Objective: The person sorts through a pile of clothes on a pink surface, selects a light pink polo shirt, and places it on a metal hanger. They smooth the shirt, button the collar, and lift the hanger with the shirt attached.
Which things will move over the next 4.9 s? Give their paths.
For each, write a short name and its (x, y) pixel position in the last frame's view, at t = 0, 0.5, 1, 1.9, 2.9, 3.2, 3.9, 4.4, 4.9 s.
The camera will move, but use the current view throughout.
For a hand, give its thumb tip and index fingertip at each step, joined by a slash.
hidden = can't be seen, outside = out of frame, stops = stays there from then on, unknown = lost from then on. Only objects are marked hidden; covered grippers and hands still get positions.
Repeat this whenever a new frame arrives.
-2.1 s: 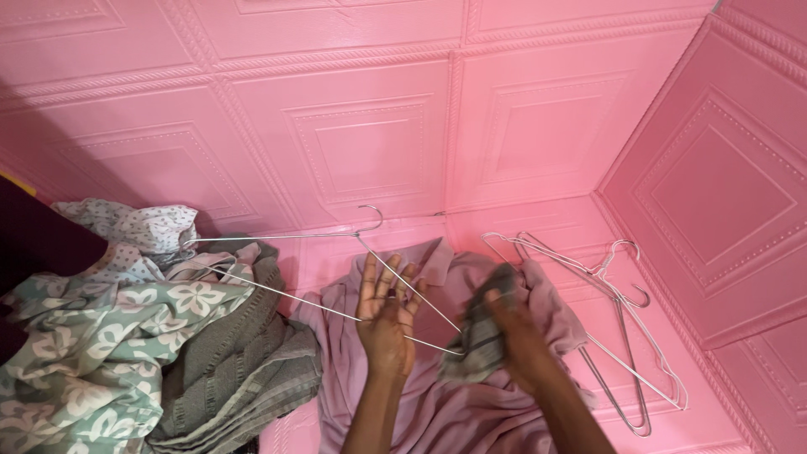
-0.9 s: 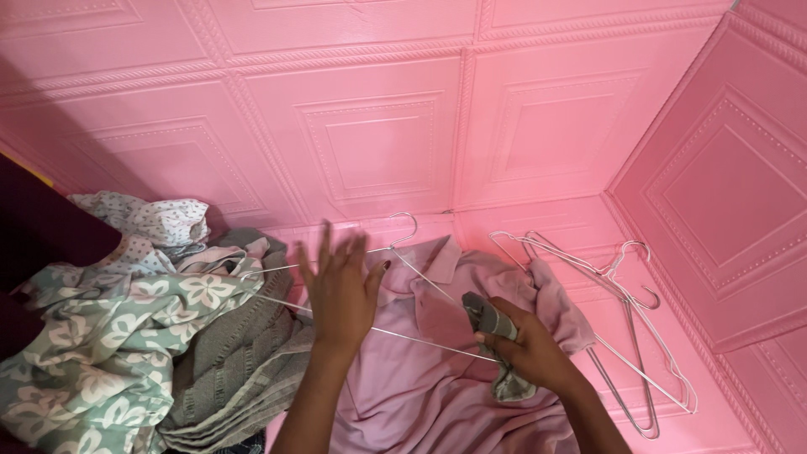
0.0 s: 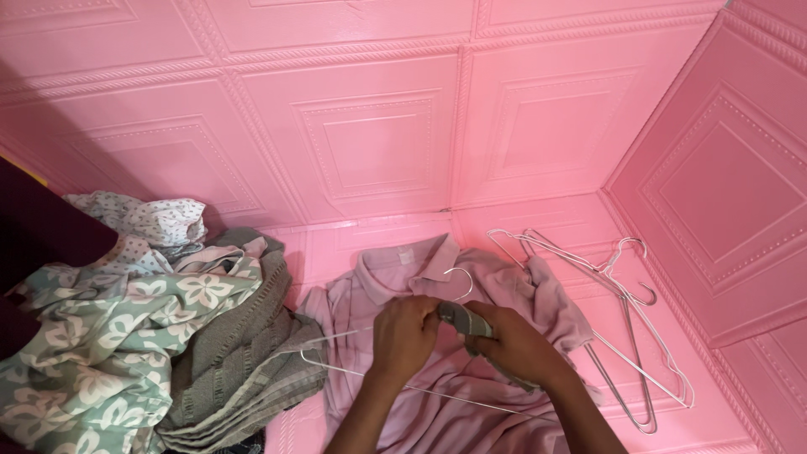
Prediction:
silver wire hanger: (435, 353) (416, 339) (417, 318) (448, 306) (430, 241) (409, 221) (364, 248) (399, 279) (412, 285)
grey striped cloth: (477, 328) (491, 332) (566, 320) (540, 314) (457, 348) (446, 358) (461, 348) (459, 349) (478, 347)
left hand: (437, 311)/(443, 309) (413, 297)/(421, 286) (402, 280)/(404, 273) (422, 275)/(434, 275) (383, 228)/(388, 220) (354, 226)/(364, 218) (339, 265)/(375, 231) (420, 313)/(419, 268) (394, 284)/(370, 244)
right hand: (469, 345)/(458, 326) (495, 355)/(474, 326) (546, 311)/(548, 303) (539, 286)/(542, 283) (439, 333)/(444, 330) (434, 342)/(433, 330) (447, 331)/(447, 328) (439, 344)/(441, 334) (454, 352)/(459, 346)

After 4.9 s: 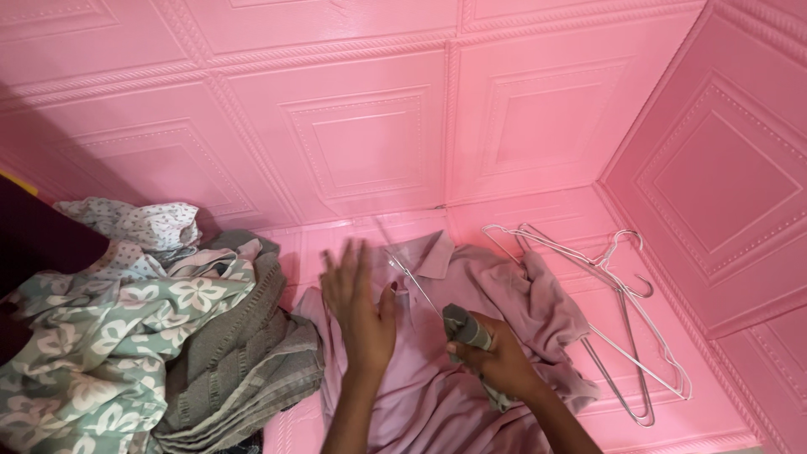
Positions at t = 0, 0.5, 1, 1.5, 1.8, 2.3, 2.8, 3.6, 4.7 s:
silver wire hanger: (406, 284) (416, 335) (435, 362) (404, 326) (404, 315) (391, 294) (427, 336) stops
grey striped cloth: (474, 343) (494, 348) (484, 340) (522, 341) (533, 343) (498, 369) (528, 305) (434, 293) (432, 293)
left hand: (387, 283)/(361, 244) (411, 316)/(422, 304) (446, 329)/(453, 321) (406, 303)/(409, 298) (402, 292)/(406, 284) (412, 299)/(374, 259) (438, 329)/(441, 291) (436, 324)/(447, 321) (425, 310)/(433, 316)
right hand: (450, 349)/(455, 343) (470, 362)/(466, 349) (462, 344)/(459, 330) (501, 349)/(498, 337) (512, 343)/(507, 335) (477, 379)/(470, 367) (522, 295)/(528, 271) (442, 308)/(427, 274) (442, 283)/(431, 263)

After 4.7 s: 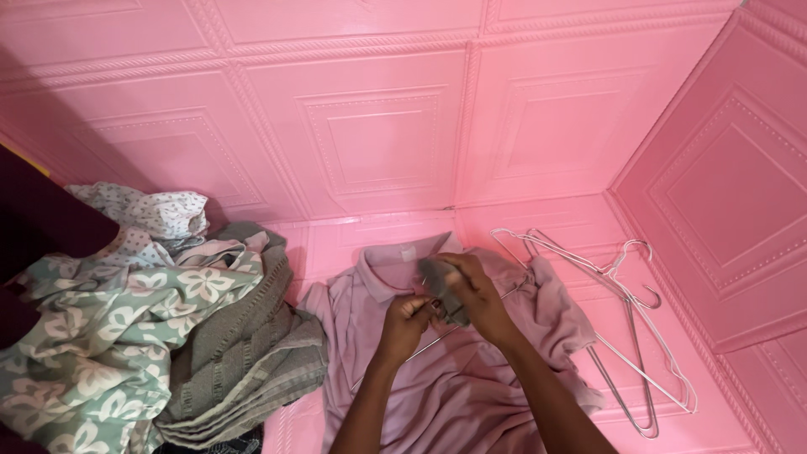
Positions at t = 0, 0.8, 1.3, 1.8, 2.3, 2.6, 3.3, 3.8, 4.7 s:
silver wire hanger: (435, 330) (435, 330) (433, 331) (435, 330) (440, 323) (439, 329) (419, 313) (438, 304) (435, 232)
grey striped cloth: (444, 290) (428, 295) (448, 303) (448, 300) (476, 295) (449, 291) (515, 293) (554, 285) (446, 325)
left hand: (434, 307)/(442, 313) (431, 315)/(444, 313) (431, 311)/(437, 320) (427, 311)/(434, 303) (433, 312)/(438, 307) (435, 310)/(431, 311) (413, 293)/(397, 318) (423, 278)/(434, 290) (385, 232)/(408, 230)
right hand: (455, 281)/(444, 261) (439, 294)/(425, 282) (440, 281)/(436, 277) (447, 295)/(442, 278) (478, 273)/(468, 268) (442, 309)/(445, 275) (500, 303)/(505, 277) (572, 265)/(561, 268) (434, 313)/(436, 303)

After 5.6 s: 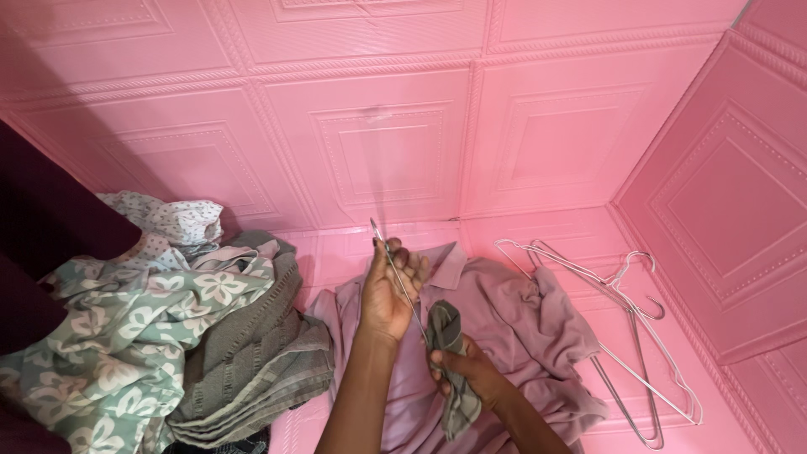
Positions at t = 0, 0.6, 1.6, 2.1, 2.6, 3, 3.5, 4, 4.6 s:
silver wire hanger: (393, 246) (411, 262) (386, 293) (450, 333) (430, 318) (425, 311) (438, 323) (438, 328) (422, 330)
grey striped cloth: (451, 363) (503, 323) (494, 312) (477, 307) (501, 309) (539, 311) (476, 277) (434, 278) (513, 279)
left hand: (373, 240)/(396, 240) (224, 275)/(229, 252) (378, 262)/(381, 258) (451, 302)/(452, 300) (431, 292)/(431, 287) (417, 293)/(415, 287) (438, 303)/(433, 298) (441, 308)/(439, 301) (419, 305)/(415, 302)
right hand: (436, 354)/(424, 343) (484, 324)/(489, 310) (481, 324)/(479, 296) (464, 318)/(462, 287) (494, 324)/(485, 292) (523, 315)/(523, 294) (477, 292)/(477, 247) (433, 294)/(440, 280) (500, 271)/(511, 268)

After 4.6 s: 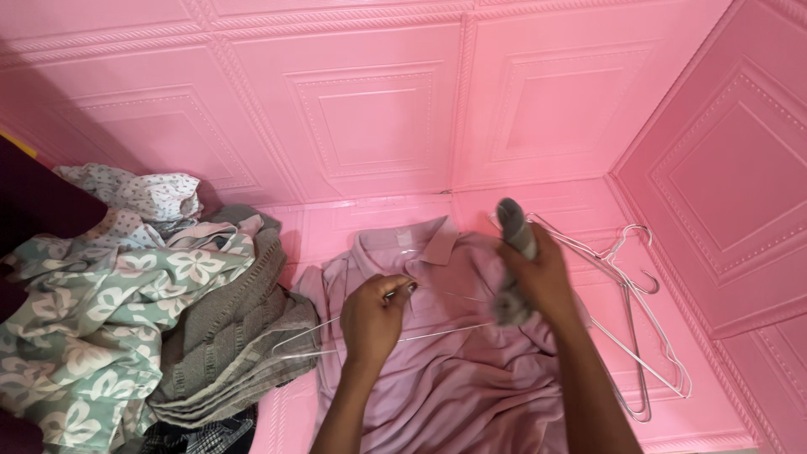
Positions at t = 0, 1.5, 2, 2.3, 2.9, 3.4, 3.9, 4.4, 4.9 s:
silver wire hanger: (416, 310) (457, 254) (453, 233) (444, 235) (431, 236) (422, 236) (420, 234) (406, 231) (409, 233)
grey striped cloth: (514, 257) (603, 306) stops
light pink polo shirt: (444, 351) (444, 351) (443, 328) (443, 320) (437, 307) (438, 302) (429, 300) stops
left hand: (413, 284)/(409, 281) (377, 263)/(371, 240) (387, 279)/(360, 276) (388, 272)/(378, 273) (386, 255)/(379, 250) (413, 250)/(411, 245) (360, 251)/(357, 247) (355, 242)/(359, 235) (362, 242)/(362, 237)
right hand: (500, 248)/(511, 244) (538, 295)/(529, 246) (530, 260)/(516, 219) (517, 258)/(499, 219) (505, 252)/(482, 222) (489, 257)/(470, 226) (481, 256)/(466, 221) (467, 248)/(454, 205) (480, 241)/(468, 214)

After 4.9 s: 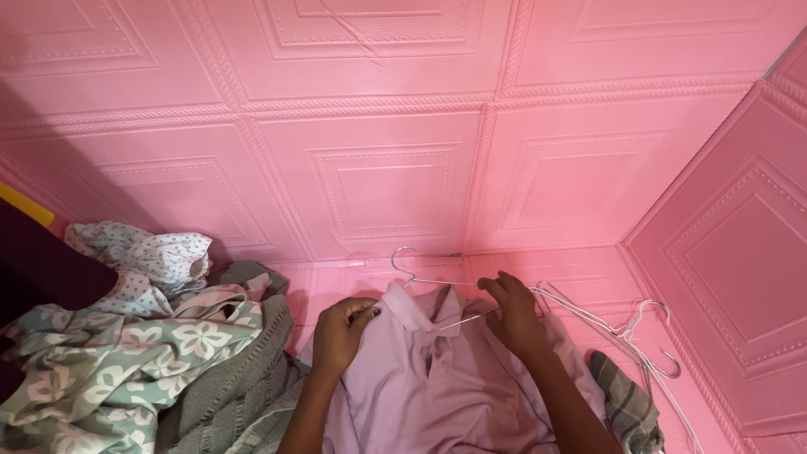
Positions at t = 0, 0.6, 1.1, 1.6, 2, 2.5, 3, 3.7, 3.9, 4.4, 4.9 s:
silver wire hanger: (421, 303) (419, 312) (410, 314) (399, 309) (404, 311) (402, 316) (399, 307) (401, 297) (403, 296) (421, 294) (424, 298)
light pink polo shirt: (439, 385) (439, 388) (436, 390) (434, 388) (433, 387) (435, 389) (439, 389) (435, 374) (437, 372) (448, 372) (455, 380)
left hand: (373, 311)/(373, 305) (382, 313)/(382, 300) (379, 309)/(377, 294) (367, 304)/(365, 290) (373, 309)/(372, 296) (363, 313)/(368, 299) (368, 314)/(372, 299) (377, 293)/(374, 276) (378, 295)/(372, 275) (396, 301)/(396, 274) (404, 389)/(381, 342)
right hand: (493, 313)/(481, 285) (485, 327)/(478, 296) (476, 329)/(470, 290) (463, 334)/(467, 330) (439, 329)/(454, 333) (495, 316)/(495, 314) (508, 301)/(512, 297) (447, 343)/(446, 323) (499, 340)/(497, 323) (547, 369)/(543, 345) (542, 368)/(548, 344)

